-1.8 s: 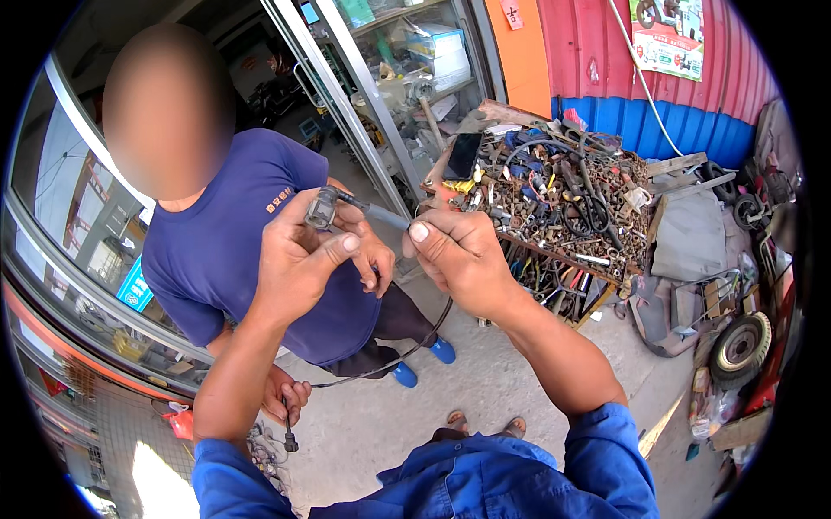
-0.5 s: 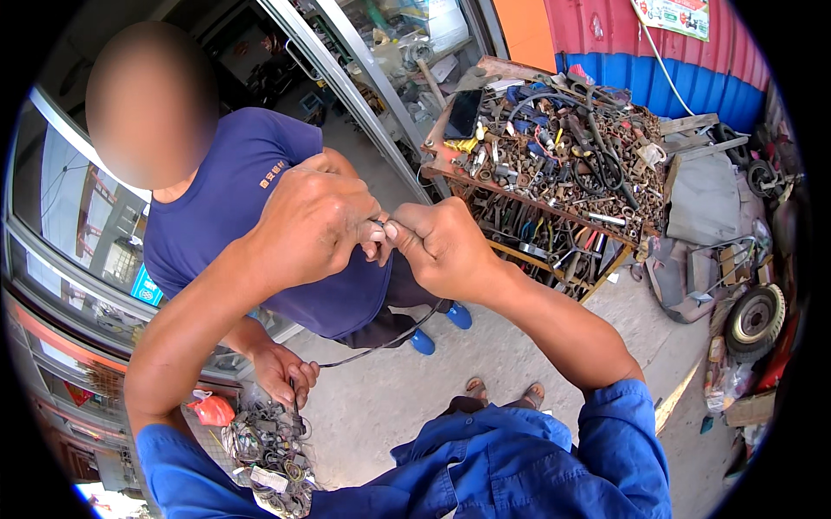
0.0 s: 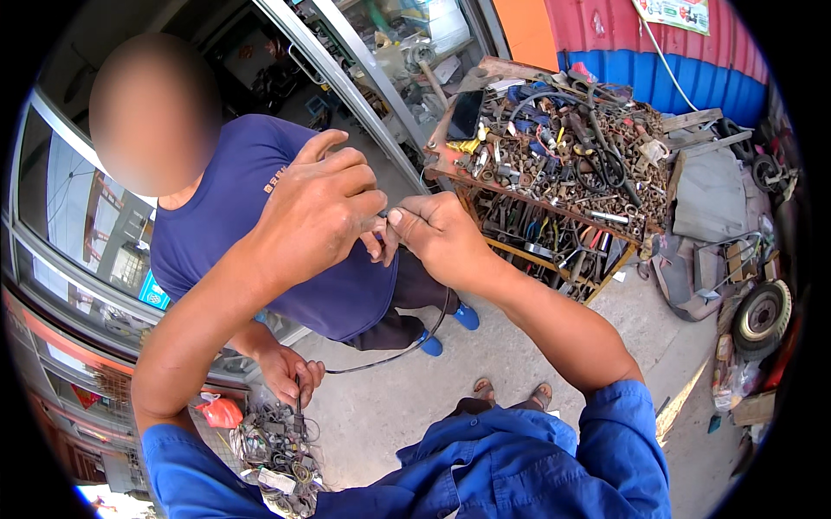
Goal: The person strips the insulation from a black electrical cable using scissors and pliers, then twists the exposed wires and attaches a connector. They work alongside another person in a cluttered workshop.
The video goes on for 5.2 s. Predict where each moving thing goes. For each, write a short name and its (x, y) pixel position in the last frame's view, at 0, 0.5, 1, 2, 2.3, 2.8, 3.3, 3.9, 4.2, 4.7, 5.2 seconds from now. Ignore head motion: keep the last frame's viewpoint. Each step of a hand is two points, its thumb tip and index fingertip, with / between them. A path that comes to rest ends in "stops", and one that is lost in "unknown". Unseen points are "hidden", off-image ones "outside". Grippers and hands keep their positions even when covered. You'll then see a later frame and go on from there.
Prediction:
black cable with grey sleeve and end connectors: (441, 314) (451, 322) (417, 293) (444, 277) (441, 283) (418, 234) (435, 255) (432, 288) (414, 273) (408, 288) (426, 281)
left hand: (367, 220)/(371, 201) (381, 226)/(400, 217) (391, 151)/(399, 167) (389, 119)/(423, 125) (407, 132)/(429, 156) (405, 96)/(415, 106) (360, 128)/(365, 119) (371, 175)/(368, 163) (369, 143)/(353, 152) (357, 177)/(342, 198) (343, 166)/(346, 149)
right hand: (391, 215)/(395, 242) (416, 203)/(420, 248) (401, 165)/(397, 203) (427, 142)/(426, 170) (434, 139)/(428, 167) (414, 112)/(411, 117) (410, 129)/(411, 152) (388, 169)/(393, 202) (377, 156)/(388, 168) (370, 202)/(378, 200) (375, 194)/(381, 204)

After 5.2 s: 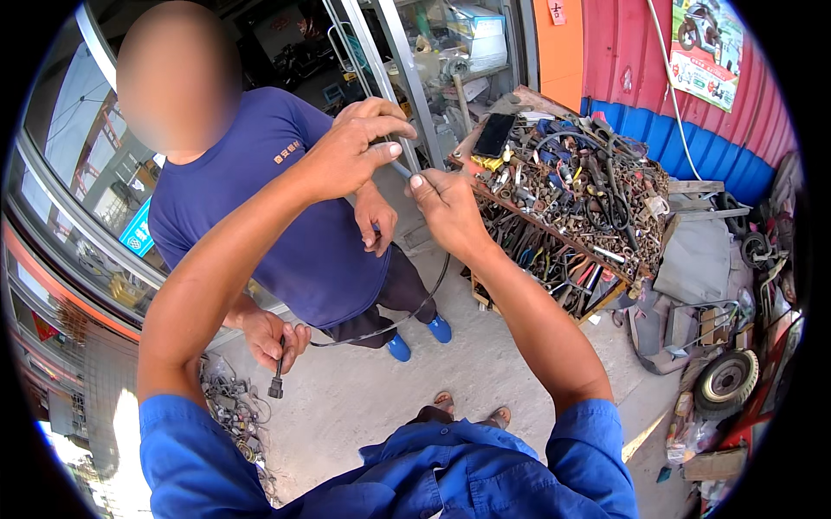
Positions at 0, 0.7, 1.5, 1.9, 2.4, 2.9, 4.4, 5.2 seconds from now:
black cable with grey sleeve and end connectors: (441, 275) (458, 291) (455, 357) (445, 355) (440, 364) (439, 355) (442, 341) (460, 337)
left hand: (390, 147)/(395, 132) (457, 167)/(448, 182) (415, 269)/(407, 271) (414, 292)/(403, 284) (400, 309)/(390, 305) (414, 308)/(404, 305) (430, 287)/(420, 281) (424, 281)/(416, 266)
right hand: (411, 182)/(411, 194) (464, 215)/(448, 223) (448, 291)/(439, 277) (433, 305)/(431, 289) (432, 321)/(431, 302) (436, 319)/(439, 305) (441, 294)/(457, 302) (450, 289)/(445, 292)

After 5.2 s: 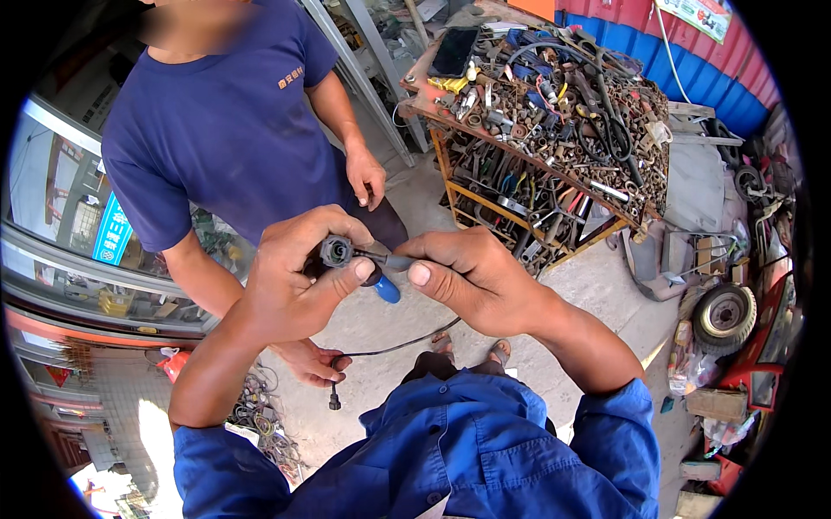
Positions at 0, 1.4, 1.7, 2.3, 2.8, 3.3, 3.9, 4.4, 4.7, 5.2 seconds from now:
black cable with grey sleeve and end connectors: (426, 336) (406, 341) (426, 348) (440, 342) (424, 347) (432, 348) (442, 337) (441, 341) (444, 345) (455, 333)
left hand: (370, 266)/(356, 248) (403, 251)/(376, 255) (403, 242)/(380, 249) (396, 227)/(371, 237) (408, 238)/(381, 244) (405, 231)/(385, 238) (397, 209)/(381, 214) (405, 219)/(386, 227) (418, 229)/(388, 241) (444, 228)/(420, 229)
right hand: (404, 277)/(402, 273) (393, 264)/(396, 276) (402, 249)/(401, 284) (426, 227)/(390, 272) (403, 250)/(403, 290) (410, 236)/(404, 279) (433, 227)/(410, 252) (422, 236)/(404, 266) (409, 249)/(403, 280) (433, 244)/(427, 272)

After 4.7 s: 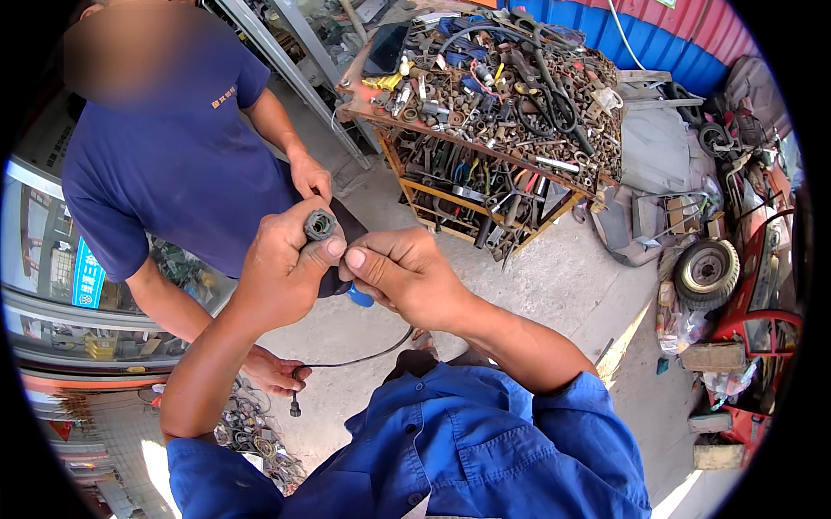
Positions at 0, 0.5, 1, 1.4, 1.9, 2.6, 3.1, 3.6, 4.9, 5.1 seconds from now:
black cable with grey sleeve and end connectors: (396, 345) (409, 332) (438, 315) (446, 263) (437, 195) (462, 141) (458, 109) (417, 122) (487, 101) (484, 105)
left hand: (351, 232)/(327, 248) (378, 228)/(358, 232) (433, 271)/(435, 265) (444, 237)/(440, 242) (446, 194)/(447, 198) (474, 134)/(466, 148) (466, 101)/(453, 112) (412, 106)/(409, 121) (489, 91)/(488, 108) (485, 94)/(482, 112)
right hand: (347, 254)/(349, 285) (373, 246)/(374, 274) (437, 263)/(421, 292) (494, 278)/(486, 271) (601, 245)/(592, 248) (624, 163)/(618, 169) (630, 134)/(625, 142) (598, 115)/(594, 119) (522, 93)/(516, 89) (518, 88)/(517, 90)

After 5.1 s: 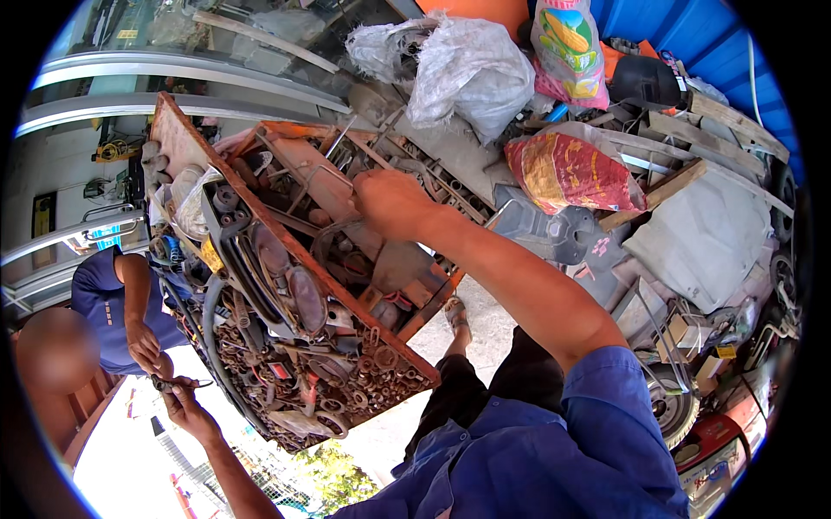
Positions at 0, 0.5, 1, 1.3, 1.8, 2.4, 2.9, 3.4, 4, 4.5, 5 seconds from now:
black cable with grey sleeve and end connectors: (179, 384) (183, 376) (196, 390) (194, 387) (194, 389) (193, 392) (187, 397) (166, 414) (184, 448) (202, 455) (201, 463)
thin metal wire: hidden (351, 217) (366, 206) (376, 201) (353, 177) (304, 152) hidden (70, 439) (210, 488) (220, 475) (221, 468)
left hand: (174, 386)/(182, 383) (183, 378)/(188, 375) (201, 391)/(206, 389) (196, 391)/(201, 389) (195, 391)/(203, 388) (196, 394)/(204, 391) (198, 397)/(199, 393) (170, 422)/(173, 410) (191, 455)/(183, 444) (210, 460)/(202, 454) (205, 468)/(199, 459)
right hand: (358, 206)/(367, 199) (355, 208)/(367, 200) (375, 169)/(374, 185) (419, 154)/(404, 159) (378, 150)/(372, 154) (367, 83)/(342, 91) unknown

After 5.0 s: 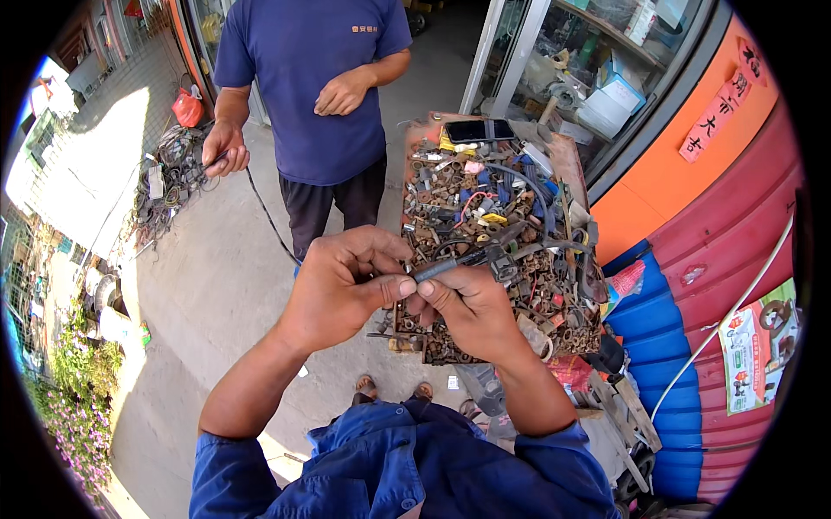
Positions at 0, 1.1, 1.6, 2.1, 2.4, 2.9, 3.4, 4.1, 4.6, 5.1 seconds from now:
black cable with grey sleeve and end connectors: (426, 272) (435, 272) (435, 264) (423, 260) (412, 249) (405, 241) (393, 250) (302, 249) (223, 267) (223, 240)
thin metal wire: (403, 305) (414, 298) (417, 292) (412, 287) (410, 267) (402, 272) (401, 267) (309, 312) (200, 325) (222, 279)
left hand: (414, 281)/(413, 264) (415, 281)/(423, 267) (405, 282)/(418, 268) (419, 274)/(415, 263) (403, 262)/(398, 256) (395, 250)/(391, 248) (391, 263)/(388, 259) (298, 263)/(302, 255) (218, 275)/(222, 273) (222, 243)/(222, 246)
right hand: (420, 285)/(413, 297) (430, 284)/(417, 290) (430, 283)/(418, 295) (422, 275)/(415, 282) (425, 275)/(416, 280) (400, 293)/(405, 280) (413, 264)/(402, 266) (314, 326)/(316, 339) (342, 372)/(340, 381) (430, 295)/(428, 295)

